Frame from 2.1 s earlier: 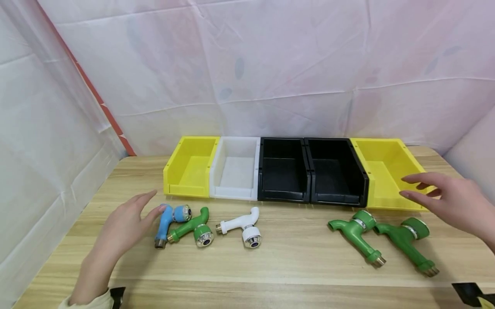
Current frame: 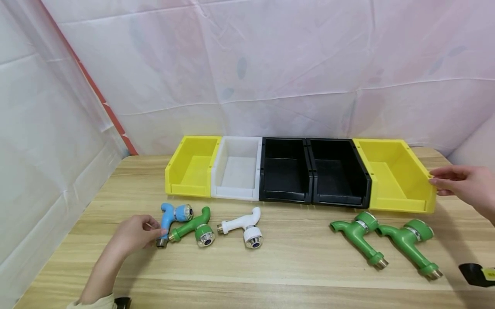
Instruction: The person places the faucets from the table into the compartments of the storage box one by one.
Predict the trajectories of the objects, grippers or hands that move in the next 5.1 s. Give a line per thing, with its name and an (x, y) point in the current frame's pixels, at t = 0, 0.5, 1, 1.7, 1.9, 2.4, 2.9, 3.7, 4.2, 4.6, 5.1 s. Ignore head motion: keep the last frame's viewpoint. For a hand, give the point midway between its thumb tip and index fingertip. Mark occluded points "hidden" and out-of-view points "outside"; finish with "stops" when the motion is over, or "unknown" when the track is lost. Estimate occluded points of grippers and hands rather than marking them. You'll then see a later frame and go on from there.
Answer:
blue faucet: (170, 218) (170, 217) (170, 217) (170, 218) (169, 217) (167, 219) (166, 217) (164, 205) (169, 199) (175, 190) (180, 183)
left hand: (166, 234) (166, 238) (164, 239) (163, 240) (163, 241) (159, 241) (157, 239) (158, 228) (165, 222) (172, 214) (179, 206)

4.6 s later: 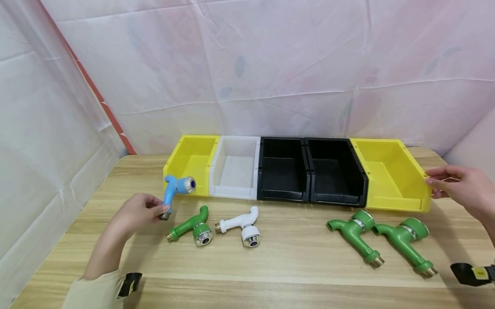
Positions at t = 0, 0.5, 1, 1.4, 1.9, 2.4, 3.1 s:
blue faucet: (173, 189) (178, 182) (181, 176) (182, 171) (185, 167) (189, 164) (191, 160)
left hand: (170, 213) (177, 205) (180, 198) (183, 192) (186, 186) (191, 181) (194, 177)

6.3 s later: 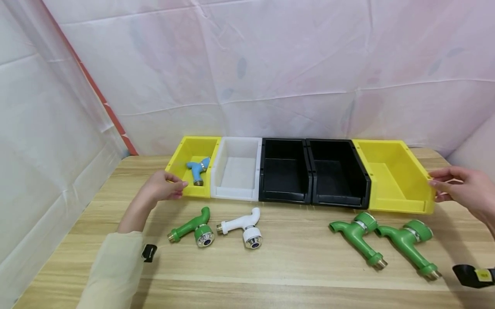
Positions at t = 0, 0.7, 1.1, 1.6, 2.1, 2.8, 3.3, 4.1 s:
left hand: (189, 187) (187, 202) (185, 213) (183, 222) (185, 231) (184, 236) (183, 237) (184, 240)

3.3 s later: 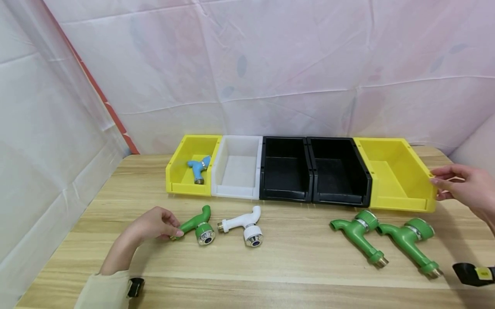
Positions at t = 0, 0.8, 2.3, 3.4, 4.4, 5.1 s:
green faucet with chrome-capped knob: (196, 224) (195, 225) (194, 211) (199, 202) (205, 187) (209, 180)
left hand: (184, 236) (185, 239) (186, 230) (192, 221) (200, 208) (205, 200)

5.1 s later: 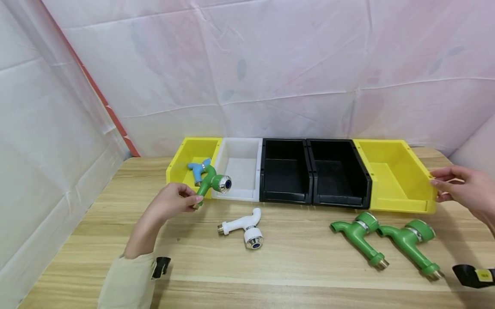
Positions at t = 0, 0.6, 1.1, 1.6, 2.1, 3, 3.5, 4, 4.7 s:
green faucet with chrome-capped knob: (210, 182) (213, 179) (214, 177) (217, 175) (220, 172) (226, 169) (230, 166) (232, 164) (236, 160)
left hand: (206, 202) (209, 199) (212, 197) (213, 194) (217, 191) (226, 187) (229, 185) (233, 181) (238, 177)

